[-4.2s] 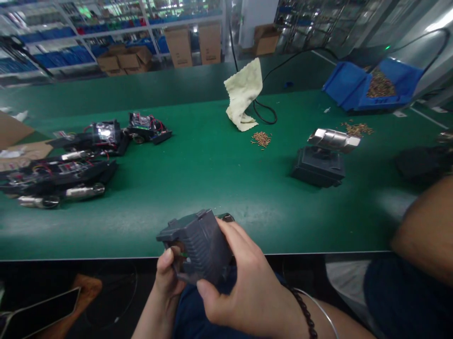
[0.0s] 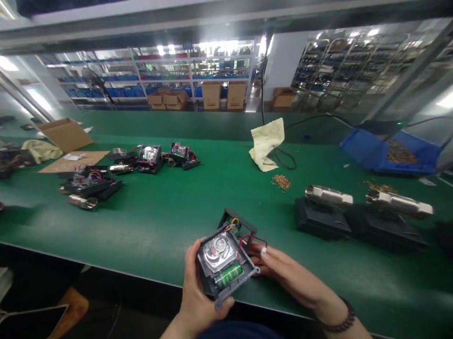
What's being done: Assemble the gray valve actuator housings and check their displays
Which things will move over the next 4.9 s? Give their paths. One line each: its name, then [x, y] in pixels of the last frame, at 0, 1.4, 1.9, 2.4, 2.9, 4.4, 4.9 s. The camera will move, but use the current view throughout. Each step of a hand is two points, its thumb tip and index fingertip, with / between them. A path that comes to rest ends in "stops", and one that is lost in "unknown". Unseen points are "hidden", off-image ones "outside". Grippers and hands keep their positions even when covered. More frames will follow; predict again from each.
gray valve actuator: [226, 258] [232, 248] [265, 237] [299, 241] [312, 249] [341, 247] [332, 234]
right hand: [259, 255]/[240, 245] [254, 221]/[243, 225] [270, 202]/[256, 203] [269, 201]/[256, 203] [267, 202]/[250, 203] [271, 205]/[259, 206] [271, 205]/[259, 207]

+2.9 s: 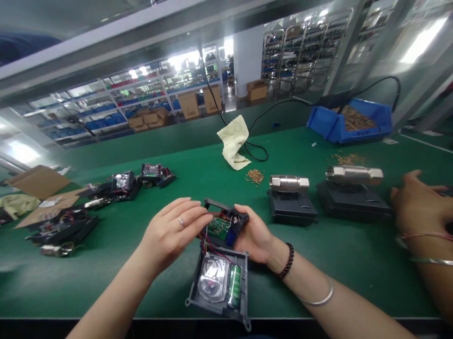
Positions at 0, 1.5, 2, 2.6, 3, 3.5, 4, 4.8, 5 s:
gray valve actuator: [222, 264] [227, 256] [221, 243] [221, 243] [221, 242] [223, 248] [223, 246] [229, 246] [234, 247]
left hand: [198, 222]/[210, 221] [228, 256]/[225, 256] [241, 273]/[247, 269] [237, 269]/[243, 269] [242, 267]/[245, 273] [224, 275]/[230, 266] [244, 281]/[251, 270] [230, 269]/[205, 240] [231, 270]/[215, 241]
right hand: [231, 206]/[214, 212] [232, 209]/[218, 215] [232, 210]/[218, 216] [232, 211]/[219, 219] [232, 210]/[219, 216] [233, 209]/[220, 213] [234, 209]/[222, 214] [243, 221]/[226, 217] [251, 234]/[232, 222]

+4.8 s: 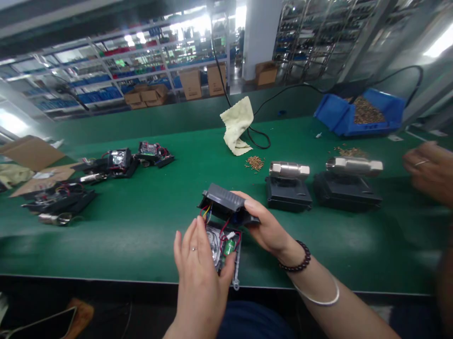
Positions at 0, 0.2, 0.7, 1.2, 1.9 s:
gray valve actuator: [224, 224] [228, 225] [224, 231] [224, 237] [222, 254]
left hand: [223, 245]/[201, 217] [223, 245]/[210, 219] [227, 248]/[231, 224] [227, 254]/[233, 233] [226, 268]/[192, 238]
right hand: [240, 201]/[223, 197] [247, 213]/[229, 202] [231, 239]/[224, 215] [232, 246]/[226, 219] [225, 281]/[211, 243]

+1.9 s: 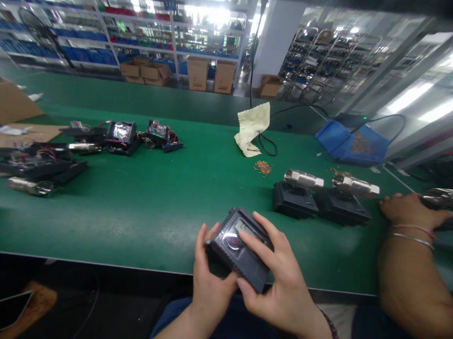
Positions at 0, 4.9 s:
gray valve actuator: [241, 249] [283, 191]
gray valve actuator: [161, 136] [176, 171]
left hand: [237, 262]/[203, 229] [163, 159]/[159, 158]
right hand: [245, 274]/[240, 236] [252, 236]/[245, 222]

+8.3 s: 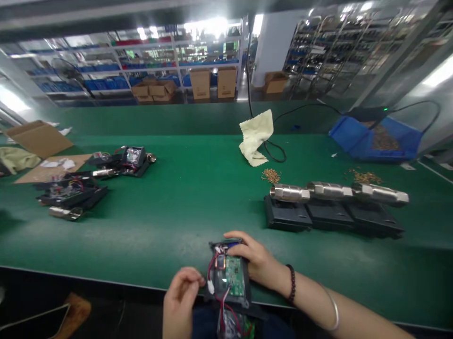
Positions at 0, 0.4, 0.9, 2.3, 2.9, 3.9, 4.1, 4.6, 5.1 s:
gray valve actuator: [229, 291] [229, 298] [245, 317] [225, 261] [225, 239] [243, 236] [243, 240] [239, 239] [237, 236]
left hand: [196, 282]/[196, 283] [219, 337]/[224, 293] outside/[246, 329] [217, 288]/[215, 268] [174, 276]/[171, 236] [244, 226]/[245, 228] [263, 244]/[258, 240] [242, 246]/[248, 251] [240, 216]/[246, 221]
right hand: [231, 265]/[224, 258] [231, 273]/[226, 268] [243, 276]/[242, 273] [249, 234]/[229, 228] [251, 203]/[234, 207] [254, 199]/[239, 210] [253, 198]/[237, 211] [254, 195]/[235, 204] [254, 196]/[238, 205]

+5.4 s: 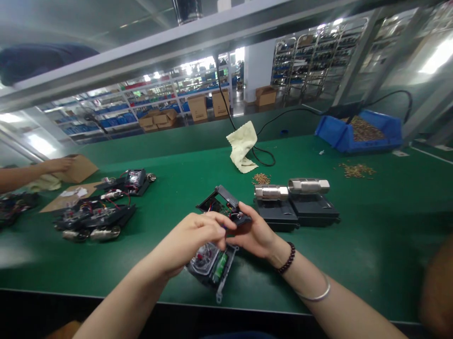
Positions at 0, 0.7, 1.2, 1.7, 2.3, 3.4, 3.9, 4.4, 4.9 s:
gray valve actuator: [218, 240] [220, 231] [220, 236] [221, 232] [222, 235] [216, 236] [220, 240] [224, 240] [225, 242]
left hand: [221, 232]/[227, 251] [228, 247]/[229, 256] [214, 238]/[215, 234] [222, 250]/[220, 267] [212, 248]/[217, 239] [210, 280]/[227, 262] [211, 267]/[192, 235] [211, 270]/[212, 239] [217, 266]/[236, 247]
right hand: [235, 203]/[220, 213] [236, 208]/[221, 214] [233, 212]/[218, 216] [233, 206]/[220, 212] [234, 204]/[222, 211] [234, 209]/[221, 215] [242, 210]/[223, 219] [242, 213]/[230, 222] [243, 222]/[231, 221]

